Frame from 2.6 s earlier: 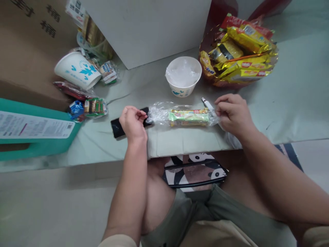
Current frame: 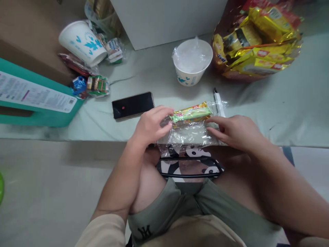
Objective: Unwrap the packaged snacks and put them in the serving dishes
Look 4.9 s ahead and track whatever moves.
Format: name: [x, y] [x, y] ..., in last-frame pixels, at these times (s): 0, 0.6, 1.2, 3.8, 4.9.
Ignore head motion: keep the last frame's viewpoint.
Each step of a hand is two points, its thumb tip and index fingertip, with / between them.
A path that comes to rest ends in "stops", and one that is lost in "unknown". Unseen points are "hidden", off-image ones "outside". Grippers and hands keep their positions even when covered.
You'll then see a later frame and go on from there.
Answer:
clear plastic wrap: [188, 136] [183, 128] [178, 128] [177, 120] [178, 118]
green snack bar: [191, 115] [187, 117] [182, 117] [273, 19] hidden
gold snack bars: [190, 108] [185, 110] [183, 110] [242, 34] [242, 34]
left hand: [168, 122]/[175, 117] [162, 113]/[156, 99] [149, 97]/[150, 107] [165, 98]/[162, 102] [168, 98]/[164, 101]
right hand: [209, 128]/[207, 124] [212, 120]/[213, 109] [191, 125]/[181, 118] [269, 5]/outside unknown

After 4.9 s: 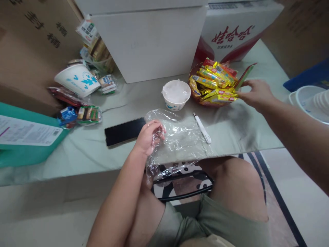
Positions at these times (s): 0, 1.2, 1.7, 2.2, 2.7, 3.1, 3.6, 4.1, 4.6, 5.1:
clear plastic wrap: [174, 141] [183, 127] [179, 132] [185, 120] [186, 128] [178, 129] [174, 131] [179, 133] [180, 134] [183, 152]
left hand: [164, 124]/[160, 127] [148, 112]/[149, 117] [150, 116]/[146, 116] [153, 124]/[149, 113] [160, 117]/[156, 117] [141, 114]/[140, 113] [140, 126]/[124, 121] [147, 140]/[143, 132] [138, 135]/[138, 135] [154, 119]/[155, 123]

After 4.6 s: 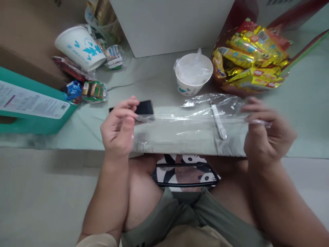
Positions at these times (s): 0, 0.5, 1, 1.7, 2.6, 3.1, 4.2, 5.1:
clear plastic wrap: [190, 123] [190, 144] [196, 124] [211, 138] [199, 130] [183, 125] [187, 127] [184, 115]
left hand: [136, 117]/[138, 117] [161, 102]/[161, 107] [161, 95]/[180, 97] [192, 117]/[188, 110] [180, 109]/[181, 108] [174, 107]/[175, 104] [184, 118]/[181, 110] [182, 115]/[180, 104]
right hand: [249, 118]/[241, 122] [234, 115]/[248, 99] [196, 118]/[201, 121] [206, 117]/[209, 117] [209, 111]/[212, 110] [201, 115]/[204, 106] [199, 116]/[201, 107] [197, 117]/[205, 106]

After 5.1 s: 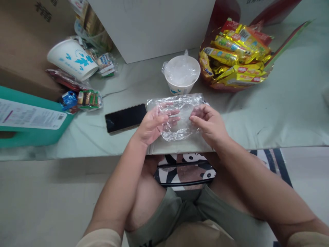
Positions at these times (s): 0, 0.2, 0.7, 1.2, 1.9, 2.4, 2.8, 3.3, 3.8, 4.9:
clear plastic wrap: [176, 117] [181, 116] [179, 122] [177, 113] [172, 115] [130, 89] [194, 68] [191, 67] [192, 59] outside
white paper bowl with blue print: [182, 75] [182, 75] [182, 75] [182, 75] [182, 75] [182, 75] [182, 75] [182, 73] [183, 67] outside
amber serving dish of snacks: [235, 59] [235, 59] [235, 59] [235, 59] [235, 59] [235, 59] [235, 59] [235, 59] [239, 55] [312, 65]
left hand: [173, 117]/[171, 106] [177, 119]/[175, 115] [160, 107]/[164, 114] [157, 116]/[151, 105] [175, 115]/[177, 112] [130, 86]/[124, 95] [186, 75]/[187, 72] [191, 90]/[186, 91] [192, 82]/[188, 86] [316, 5]/outside
right hand: [188, 117]/[196, 106] [190, 114]/[198, 116] [210, 107]/[198, 119] [187, 125]/[196, 125] [178, 118]/[187, 107] [183, 123]/[185, 123] [184, 118]/[185, 118] [223, 96]/[222, 92] [227, 89]/[229, 90] [286, 100]/[282, 112]

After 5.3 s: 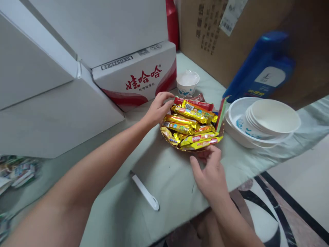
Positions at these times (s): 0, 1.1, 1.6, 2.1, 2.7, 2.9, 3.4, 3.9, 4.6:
amber serving dish of snacks: [192, 125] [200, 91] [200, 76] [199, 71] [193, 66] [197, 68] [199, 74] stops
left hand: [169, 101]/[174, 97] [198, 106]/[200, 94] [207, 91]/[205, 82] [210, 82]/[204, 76] [203, 78]/[201, 69] [199, 87]/[206, 71] [212, 193]/[206, 178] outside outside
right hand: [192, 156]/[201, 148] [190, 123]/[202, 104] [194, 114]/[203, 101] unknown

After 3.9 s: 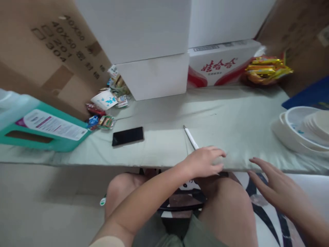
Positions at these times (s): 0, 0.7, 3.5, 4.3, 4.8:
white paper bowl with blue print: [104, 100] [104, 100] [104, 100] [94, 115] [150, 107]
clear plastic bowl: [119, 87] [119, 87] [199, 104] [205, 107] [205, 107]
left hand: [223, 165]/[226, 163] [107, 126]/[112, 122] [94, 129]/[94, 126] [93, 134]/[90, 138] [92, 134]/[91, 137]
right hand: [245, 170]/[244, 161] [118, 108]/[112, 101] [184, 113]/[187, 110] [77, 129]/[69, 122] [117, 120]/[118, 106]

